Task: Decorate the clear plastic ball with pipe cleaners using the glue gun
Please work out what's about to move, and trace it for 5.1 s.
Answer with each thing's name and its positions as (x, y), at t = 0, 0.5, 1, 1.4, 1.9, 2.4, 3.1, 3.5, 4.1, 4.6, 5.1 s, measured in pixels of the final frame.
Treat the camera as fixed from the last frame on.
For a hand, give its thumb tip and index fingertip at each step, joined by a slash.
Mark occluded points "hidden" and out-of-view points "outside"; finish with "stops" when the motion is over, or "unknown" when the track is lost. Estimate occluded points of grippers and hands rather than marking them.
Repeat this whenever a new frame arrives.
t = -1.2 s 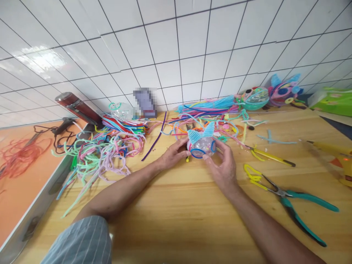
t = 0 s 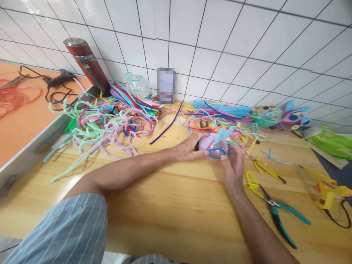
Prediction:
dark blue pipe cleaner ring: (217, 153) (219, 152) (220, 153) (223, 156) (219, 187) stops
yellow glue gun: (326, 188) (326, 188) (326, 188) (326, 188) (326, 188) (326, 188) (328, 185) (316, 178) (244, 182) stops
right hand: (221, 154)/(227, 143) (224, 154)/(227, 150) (225, 154)/(227, 156) (230, 157)/(231, 158) (234, 164)/(235, 156) (227, 165)/(230, 152) (312, 178)/(325, 192) (287, 178)/(289, 180) (239, 184)/(237, 179) stops

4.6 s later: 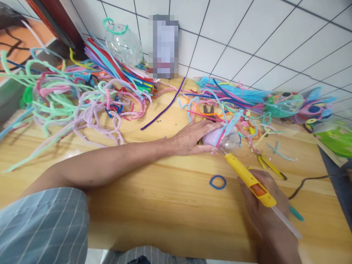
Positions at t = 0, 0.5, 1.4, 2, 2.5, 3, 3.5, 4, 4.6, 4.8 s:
dark blue pipe cleaner ring: (218, 182) (218, 182) (218, 182) (218, 182) (218, 182) (218, 182) (217, 181) (219, 183) (234, 152) (231, 151)
yellow glue gun: (251, 182) (249, 181) (252, 181) (281, 189) (344, 198) (334, 196) (325, 194) stops
right hand: (242, 179)/(242, 175) (241, 179)/(241, 176) (243, 180)/(244, 178) (256, 185)/(257, 182) (325, 194)/(325, 196) unknown

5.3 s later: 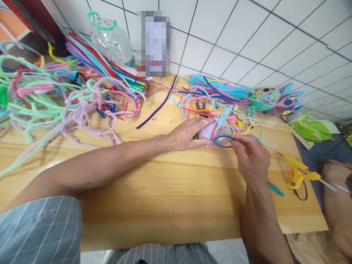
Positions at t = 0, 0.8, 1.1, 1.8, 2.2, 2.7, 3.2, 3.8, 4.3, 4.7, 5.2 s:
left hand: (211, 147)/(217, 121) (214, 145)/(217, 121) (213, 146)/(216, 122) (210, 145)/(213, 122) (209, 146)/(211, 124) (206, 145)/(210, 125) (207, 146)/(213, 125) (206, 147)/(208, 127) (203, 146)/(204, 126) (209, 148)/(210, 129) (200, 148)/(204, 126)
right hand: (230, 140)/(228, 137) (229, 140)/(227, 137) (229, 140)/(235, 132) (228, 142)/(227, 144) (228, 141)/(227, 141) (226, 139)/(231, 133) (227, 139)/(227, 129) (226, 142)/(229, 130) (225, 142)/(230, 130) (224, 142)/(229, 131) (225, 145)/(237, 132)

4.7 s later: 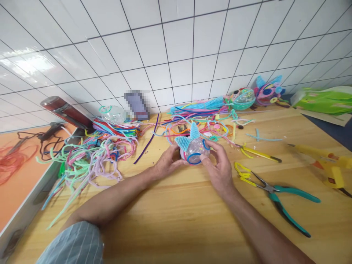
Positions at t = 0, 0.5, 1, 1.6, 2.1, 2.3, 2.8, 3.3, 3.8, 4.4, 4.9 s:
dark blue pipe cleaner ring: (194, 158) (193, 161) (192, 166) (192, 164) (194, 162) (194, 162) (196, 159) (196, 158) (197, 156) stops
left hand: (189, 164)/(189, 146) (186, 166)/(184, 145) (184, 169)/(184, 144) (186, 169)/(186, 144) (185, 168)/(183, 145) (185, 169)/(184, 145) (187, 169)/(188, 145) (187, 167)/(188, 147) (187, 165)/(186, 143) (187, 163)/(187, 144) (188, 162)/(187, 144)
right hand: (200, 154)/(204, 143) (200, 157)/(207, 142) (199, 162)/(207, 145) (199, 160)/(206, 145) (199, 159)/(207, 145) (199, 159)/(206, 145) (201, 155)/(207, 144) (201, 155)/(207, 144) (192, 161)/(204, 140) (190, 161)/(202, 142) (189, 160)/(201, 141)

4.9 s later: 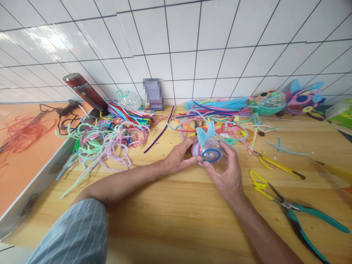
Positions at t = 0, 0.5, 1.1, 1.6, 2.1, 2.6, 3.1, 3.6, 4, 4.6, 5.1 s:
green-handled pliers: (294, 210) (294, 210) (294, 210) (296, 214) (308, 219) (239, 186) (222, 179) (221, 178) (221, 180) (261, 181) (283, 195)
bent yellow pipe cleaner: (260, 183) (260, 183) (260, 183) (260, 183) (265, 189) (202, 210) (181, 211) stops
left hand: (201, 161)/(202, 142) (201, 160)/(202, 142) (205, 175)/(205, 139) (207, 173)/(205, 139) (210, 173)/(208, 140) (211, 174)/(207, 141) (212, 176)/(209, 141) (211, 173)/(208, 143) (211, 173)/(208, 142) (210, 172)/(209, 141) (210, 177)/(209, 141)
right hand: (203, 160)/(218, 142) (204, 159)/(218, 142) (206, 159)/(214, 143) (281, 199)/(293, 186) (300, 222)/(309, 210) (236, 190)/(243, 179) (222, 180)/(226, 173) (219, 180)/(224, 174) (219, 181)/(222, 175) (248, 179)/(259, 176) (272, 190)/(281, 184)

